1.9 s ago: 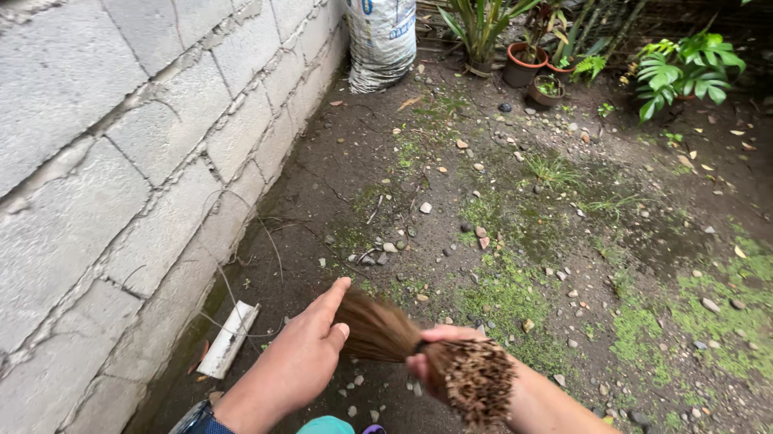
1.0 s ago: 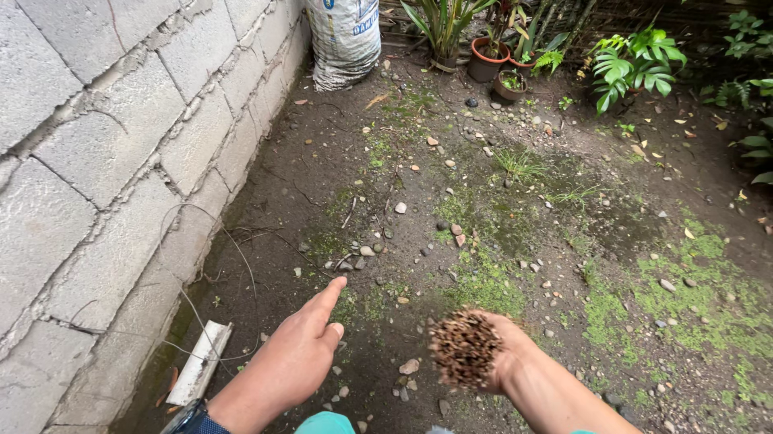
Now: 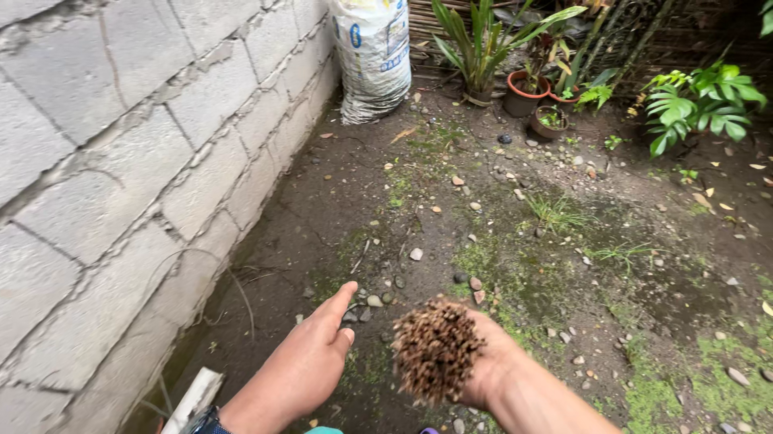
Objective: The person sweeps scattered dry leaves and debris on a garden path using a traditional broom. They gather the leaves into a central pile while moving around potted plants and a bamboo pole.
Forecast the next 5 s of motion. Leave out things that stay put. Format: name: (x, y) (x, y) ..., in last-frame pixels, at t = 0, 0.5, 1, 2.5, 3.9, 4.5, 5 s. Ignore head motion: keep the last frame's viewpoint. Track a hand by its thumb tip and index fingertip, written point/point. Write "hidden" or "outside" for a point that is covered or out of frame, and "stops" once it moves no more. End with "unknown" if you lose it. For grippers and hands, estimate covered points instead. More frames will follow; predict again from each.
stick broom: (435, 347) (491, 345) (455, 226) (373, 107) (339, 80) (297, 84) (349, 92)
left hand: (351, 330)/(351, 279) (374, 296)/(374, 251) (362, 184)/(367, 155) (294, 88)/(294, 73) (311, 74)/(292, 66) (268, 82)/(253, 70) (279, 65)/(269, 56)
right hand: (430, 325)/(424, 327) (495, 311)/(490, 313) (453, 221)/(449, 224) (370, 98)/(364, 104) (329, 67)/(332, 67) (296, 70)/(289, 69) (343, 83)/(343, 89)

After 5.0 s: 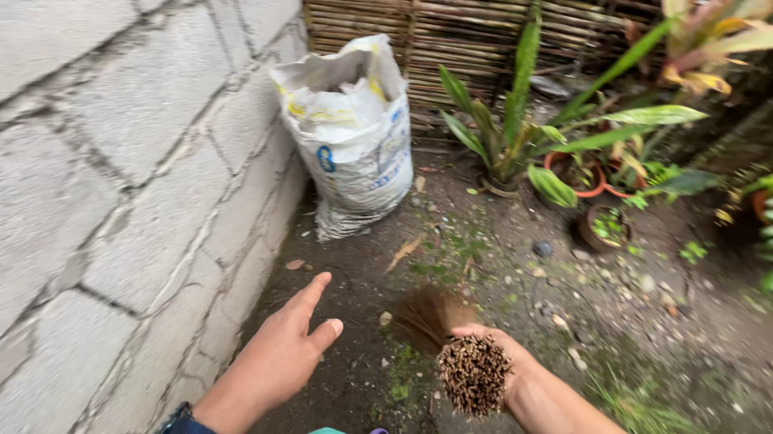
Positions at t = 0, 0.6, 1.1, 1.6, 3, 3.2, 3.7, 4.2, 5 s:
stick broom: (457, 347) (539, 364) (602, 403) outside outside outside outside outside outside
left hand: (340, 324)/(323, 272) (474, 320)/(467, 268) (566, 317)/(558, 266) (612, 348)/(609, 299) outside outside outside outside outside
right hand: (448, 325)/(444, 330) (544, 338)/(530, 343) (604, 371)/(592, 378) outside outside outside outside outside outside

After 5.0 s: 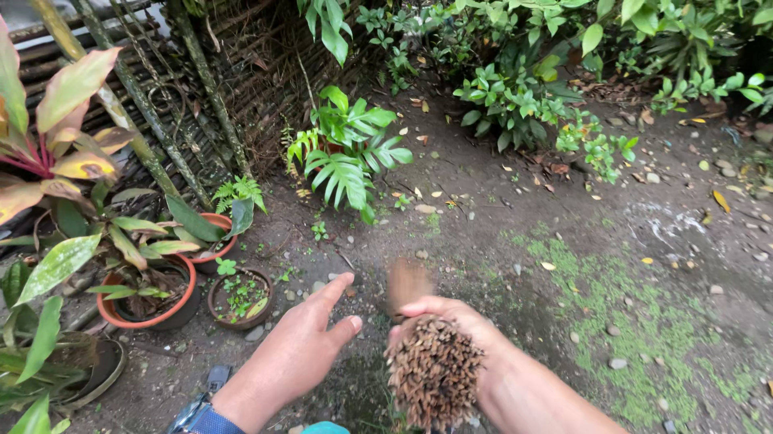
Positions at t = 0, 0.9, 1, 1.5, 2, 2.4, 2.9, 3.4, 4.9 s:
stick broom: (426, 347) (517, 272) (528, 278) (510, 239) (436, 185) (441, 165) (452, 171) (456, 185) (453, 190)
left hand: (357, 321)/(345, 272) (446, 228)/(435, 197) (447, 217)/(438, 187) (424, 181)/(430, 160) (401, 156)/(406, 134) (383, 144)/(388, 125) (387, 138)/(394, 119) (388, 139)/(395, 120) (402, 132)/(413, 116)
right hand: (410, 313)/(404, 332) (540, 272)/(524, 266) (549, 273)/(534, 268) (500, 218)/(496, 226) (430, 165)/(425, 178) (442, 148)/(428, 146) (447, 154)/(439, 161) (449, 168)/(443, 177) (447, 178)/(443, 188)

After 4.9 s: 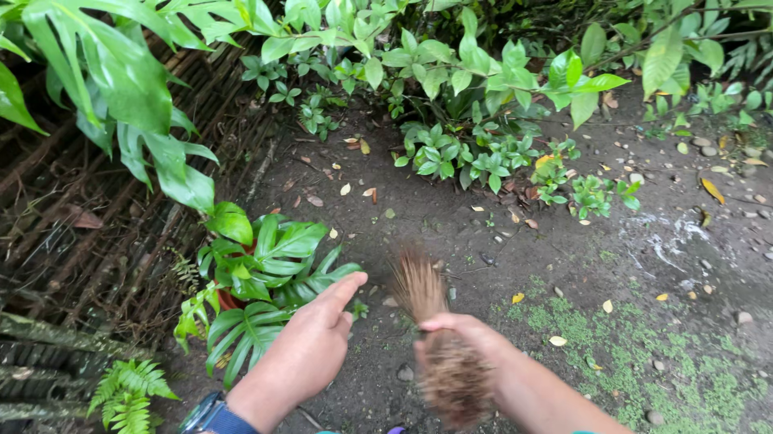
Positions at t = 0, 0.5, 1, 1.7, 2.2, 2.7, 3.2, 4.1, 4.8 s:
stick broom: (437, 338) (467, 309) (528, 302) (583, 383) outside outside (669, 412) outside outside
left hand: (346, 316)/(359, 273) (373, 307)/(387, 268) (421, 322)/(434, 280) (501, 336)/(517, 293) (561, 348)/(583, 306) (642, 364)/(675, 331) (658, 341)/(693, 316) (723, 338)/(767, 328) outside
right hand: (426, 322)/(423, 332) (456, 288)/(450, 299) (510, 279)/(501, 280) (565, 380)/(560, 391) (636, 415)/(635, 422) outside (656, 408)/(643, 413) outside outside

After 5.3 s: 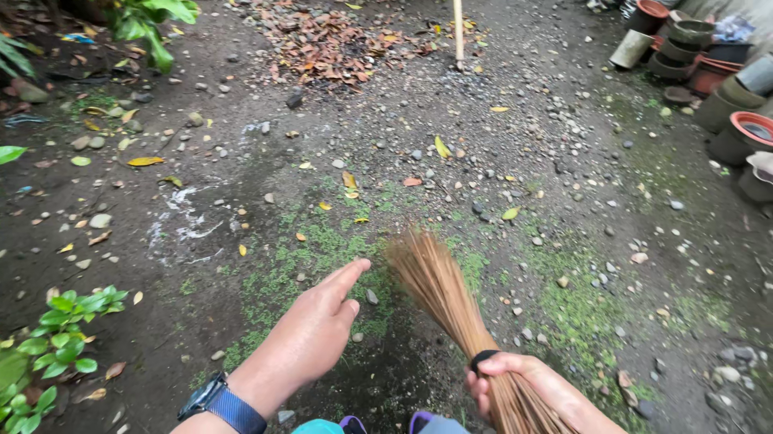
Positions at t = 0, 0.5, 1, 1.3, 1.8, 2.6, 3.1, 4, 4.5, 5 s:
stick broom: (478, 344) (522, 329) (557, 281) (573, 295) (558, 240) (535, 185) (507, 161) (509, 137) (527, 151) (550, 136)
left hand: (356, 302)/(367, 256) (401, 264)/(399, 222) (492, 212)/(486, 179) (516, 202)/(509, 173) (520, 183)/(521, 160) (481, 130)/(486, 111) (470, 117)/(473, 100) (469, 97)/(472, 81) (486, 88)/(485, 71) (501, 85)/(499, 70)
right hand: (487, 365)/(476, 375) (543, 321)/(536, 327) (587, 303)/(564, 304) (567, 270)/(558, 277) (560, 247)/(549, 250) (521, 191)/(517, 199) (513, 173)/(502, 179) (502, 140)/(493, 150) (524, 153)/(522, 162) (547, 137)/(546, 143)

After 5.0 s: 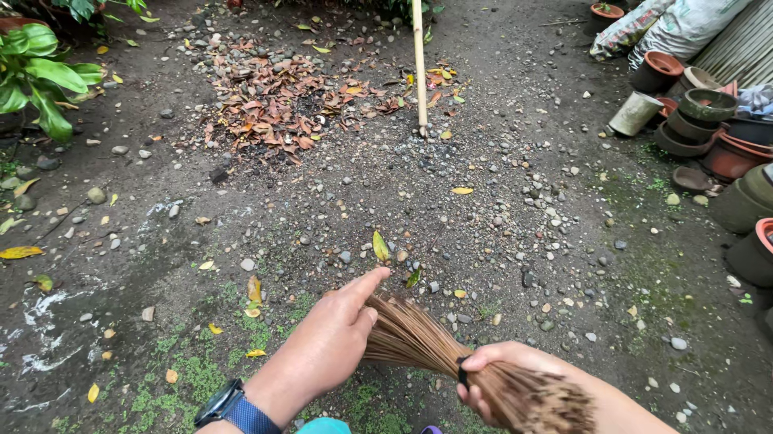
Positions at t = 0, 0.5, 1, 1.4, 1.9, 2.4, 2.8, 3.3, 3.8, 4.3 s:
stick broom: (471, 370) (481, 343) (467, 320) (463, 316) (465, 321) (564, 334) (518, 273) (497, 247) (502, 216) (519, 167)
left hand: (371, 309)/(383, 269) (393, 298)/(403, 257) (398, 290)/(407, 249) (402, 289)/(408, 245) (429, 283)/(436, 243) (459, 262)/(467, 226) (469, 231)/(480, 202) (453, 188)/(465, 165) (439, 162)/(448, 141) (450, 137)/(452, 116)
right hand: (464, 373)/(462, 381) (471, 348)/(468, 361) (461, 351)/(459, 358) (479, 335)/(472, 344) (467, 325)/(459, 331) (543, 314)/(539, 326) (534, 295)/(510, 264) (483, 229)/(478, 245) (493, 211)/(486, 226) (537, 173)/(523, 179)

